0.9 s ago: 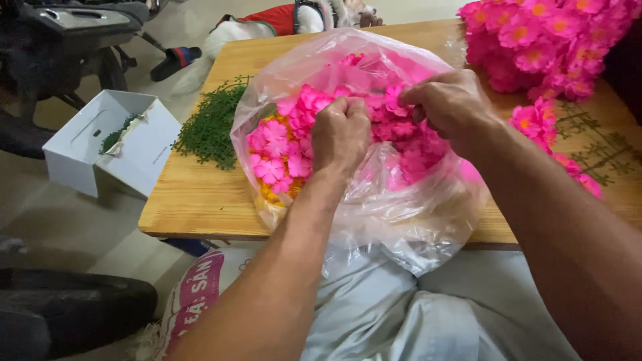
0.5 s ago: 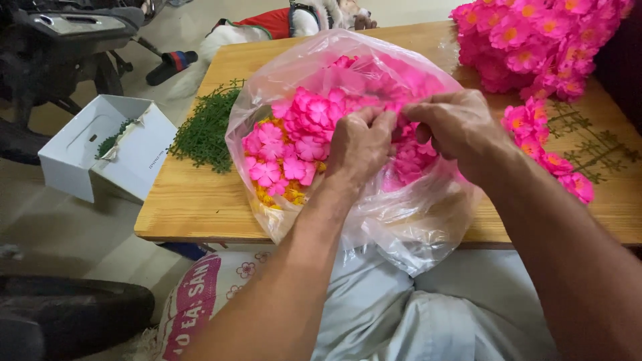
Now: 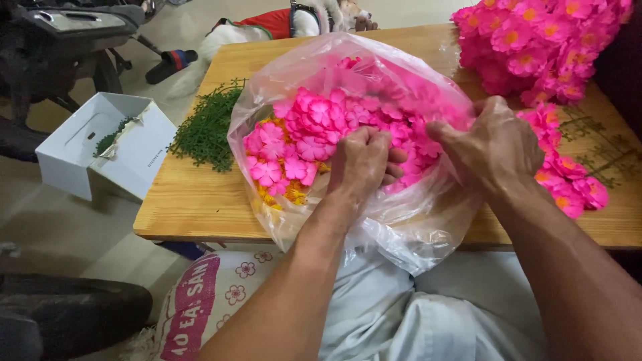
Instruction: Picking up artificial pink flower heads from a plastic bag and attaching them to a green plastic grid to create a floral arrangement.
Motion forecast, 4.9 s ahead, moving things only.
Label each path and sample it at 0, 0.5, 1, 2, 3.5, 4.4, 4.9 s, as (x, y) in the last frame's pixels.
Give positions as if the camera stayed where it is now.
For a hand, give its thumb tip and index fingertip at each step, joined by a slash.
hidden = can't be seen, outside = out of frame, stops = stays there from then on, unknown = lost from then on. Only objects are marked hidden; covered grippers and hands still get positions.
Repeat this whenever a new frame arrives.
right hand: (429, 117)/(471, 126) (462, 97)/(492, 88) (458, 115)/(465, 95) (424, 139)/(422, 133) (420, 147)/(420, 147) (432, 142)/(438, 142) (437, 123)/(446, 118)

